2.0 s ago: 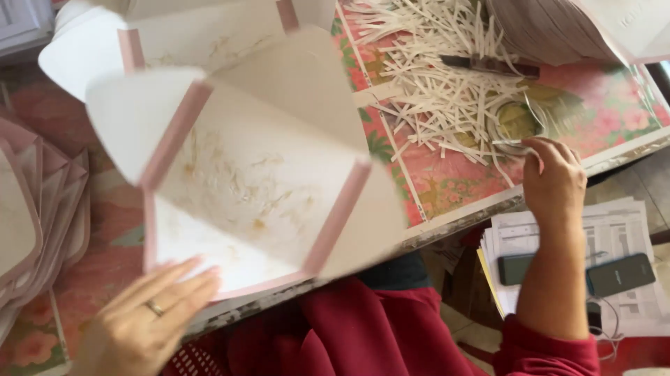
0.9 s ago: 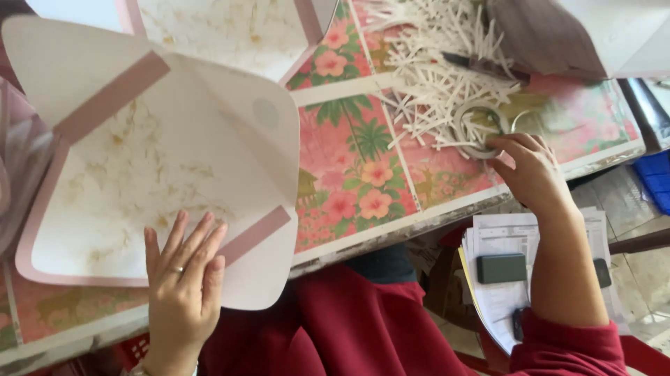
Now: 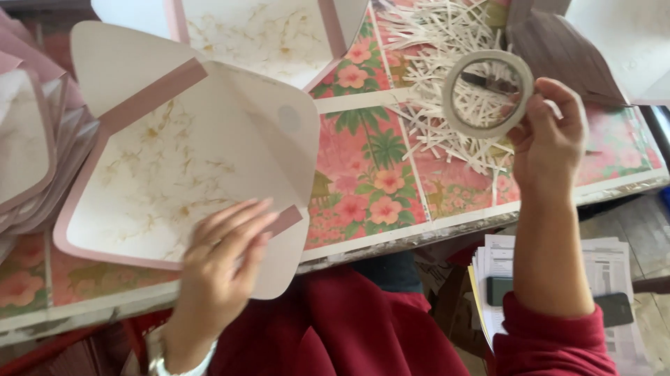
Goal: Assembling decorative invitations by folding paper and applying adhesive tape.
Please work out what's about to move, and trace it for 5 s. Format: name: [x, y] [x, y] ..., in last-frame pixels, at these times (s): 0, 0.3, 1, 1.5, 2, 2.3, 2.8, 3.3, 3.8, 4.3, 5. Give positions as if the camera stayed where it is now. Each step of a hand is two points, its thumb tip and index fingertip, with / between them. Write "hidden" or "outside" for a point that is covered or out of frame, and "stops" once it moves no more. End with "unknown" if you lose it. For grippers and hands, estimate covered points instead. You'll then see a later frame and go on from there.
unfolded white and pink floral envelope: [194, 162] [175, 183] [175, 183] [175, 183] [175, 183] [175, 183] [175, 183] [175, 183] [175, 183] [198, 184] [205, 187]
roll of white double-sided tape: [488, 94] [359, 151] [323, 214] [269, 185] [460, 138] [417, 188] [399, 197] [428, 258] [404, 249] [395, 238] [320, 244]
left hand: [265, 234]/[275, 215] [343, 184]/[331, 152] [307, 204]/[305, 199] [279, 193]/[274, 172] [365, 179]/[405, 151] [397, 185]/[403, 143] [388, 190]/[395, 173] [375, 250]/[377, 240] [323, 223]/[327, 214] [324, 232]/[300, 182] [262, 276]/[281, 254]
right hand: [532, 98]/[538, 86] [424, 149]/[422, 128] [457, 133]/[461, 128] [445, 151]/[433, 149] [478, 175]/[471, 142] [475, 190]/[455, 178] [404, 222]/[423, 167] [417, 224]/[405, 202] [383, 212]/[369, 209] [370, 215]/[366, 219] [313, 236]/[316, 239]

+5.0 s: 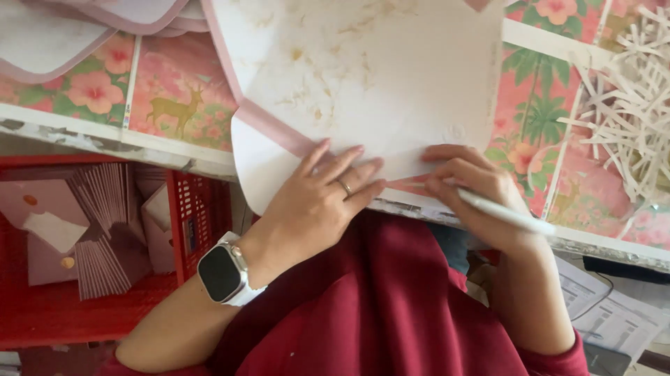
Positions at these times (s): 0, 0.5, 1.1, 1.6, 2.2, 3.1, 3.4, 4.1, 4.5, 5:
unfolded white and pink floral envelope: [361, 68] [362, 68] [364, 67] [362, 60] [349, 64] [375, 77] [437, 86] outside outside outside
roll of white double-sided tape: [505, 211] [475, 199] [537, 204] [525, 205] [592, 212] outside stops
left hand: [354, 197]/[383, 184] [353, 197]/[360, 198] [353, 188]/[376, 187] [414, 216]/[416, 164] [442, 221]/[464, 161] [314, 149]/[321, 119] [418, 233]/[430, 198] outside outside outside
right hand: [432, 182]/[431, 186] [401, 174]/[401, 178] [473, 158]/[465, 150] [462, 157]/[462, 153] [572, 225]/[551, 198] [593, 209]/[567, 180] [509, 166]/[534, 125] outside outside outside

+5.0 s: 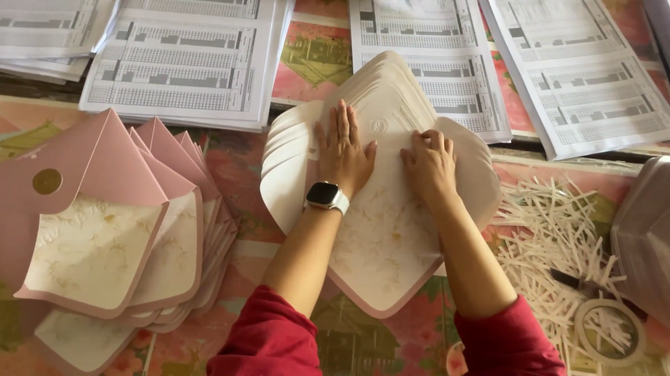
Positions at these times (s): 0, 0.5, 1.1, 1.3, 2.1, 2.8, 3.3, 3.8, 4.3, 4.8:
unfolded white and pink floral envelope: [382, 204] [384, 215] [385, 216] [386, 217] [389, 227] [388, 234] [388, 240] [385, 252] [386, 259] [383, 258]
stack of unfolded white and pink envelopes: [381, 167] [385, 166] [389, 165] [390, 164] [394, 167] [393, 167] [394, 168] [391, 172] stops
left hand: [376, 144]/[350, 110] [373, 153]/[357, 127] [370, 152]/[367, 118] [373, 154]/[366, 122] [374, 168]/[365, 138] [388, 178]/[367, 139] [389, 184]/[367, 145] [388, 192]/[367, 154] stops
right hand: [404, 152]/[417, 135] [402, 160]/[415, 142] [400, 146]/[417, 131] [404, 145]/[418, 134] [408, 151]/[416, 140] [401, 154]/[415, 138] [400, 160]/[415, 145] [404, 153]/[419, 135] [421, 131]/[427, 129] [416, 127]/[427, 130]

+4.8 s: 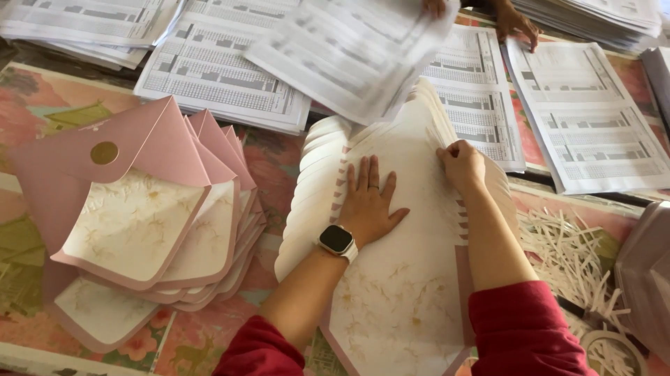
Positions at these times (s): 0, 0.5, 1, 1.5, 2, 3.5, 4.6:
unfolded white and pink floral envelope: [396, 272] [396, 274] [395, 283] [395, 281] [393, 279] [383, 300] [388, 317]
stack of unfolded white and pink envelopes: [403, 193] [403, 194] [405, 198] [403, 196] [404, 193] [402, 211] [404, 221]
left hand: [409, 211]/[392, 174] [410, 209]/[393, 173] [410, 215]/[392, 179] [409, 219]/[391, 181] [408, 212]/[390, 176] [406, 238]/[390, 197] [404, 256]/[388, 213]
right hand: [438, 151]/[447, 156] [432, 154]/[440, 144] [416, 158]/[434, 152] [435, 150]/[440, 148] [433, 150]/[436, 142] [427, 167]/[446, 152] [416, 165]/[438, 154]

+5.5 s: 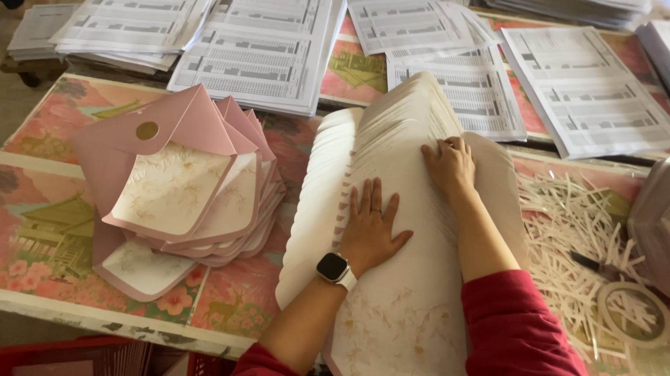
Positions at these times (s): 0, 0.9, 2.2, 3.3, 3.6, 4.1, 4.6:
unfolded white and pink floral envelope: [400, 298] [397, 310] [397, 320] [397, 336] [395, 338] stops
left hand: [414, 232]/[396, 195] [410, 246]/[393, 206] [410, 252]/[393, 214] [410, 265]/[393, 225] stops
right hand: [423, 146]/[439, 144] [420, 155]/[435, 146] [437, 145]/[440, 152] [440, 159]/[448, 167] [437, 164]/[441, 172] [432, 166]/[447, 175] [434, 167]/[438, 175]

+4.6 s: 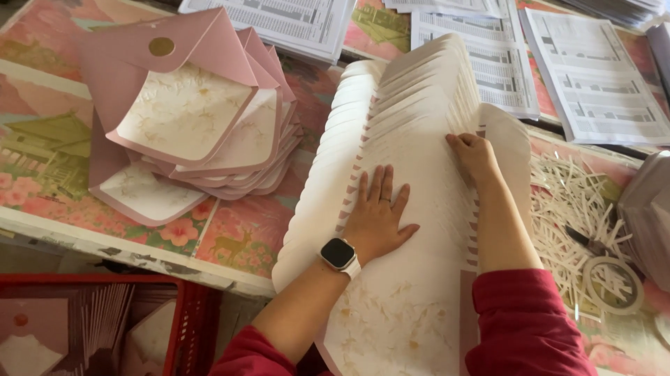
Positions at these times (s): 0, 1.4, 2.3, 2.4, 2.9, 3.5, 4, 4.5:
unfolded white and pink floral envelope: [400, 292] [396, 306] [397, 300] [398, 302] [397, 304] [397, 303] [394, 293] [395, 284]
left hand: [419, 225]/[406, 187] [415, 240]/[403, 201] [419, 234]/[405, 195] [418, 236]/[405, 195] [418, 238]/[406, 198] [418, 240]/[415, 199] stops
right hand: [449, 132]/[451, 142] [455, 144]/[458, 144] [448, 149]/[451, 153] [448, 150]/[451, 156] [449, 152]/[454, 154] [450, 127]/[460, 117] [456, 110]/[465, 102] [470, 97]/[471, 104]

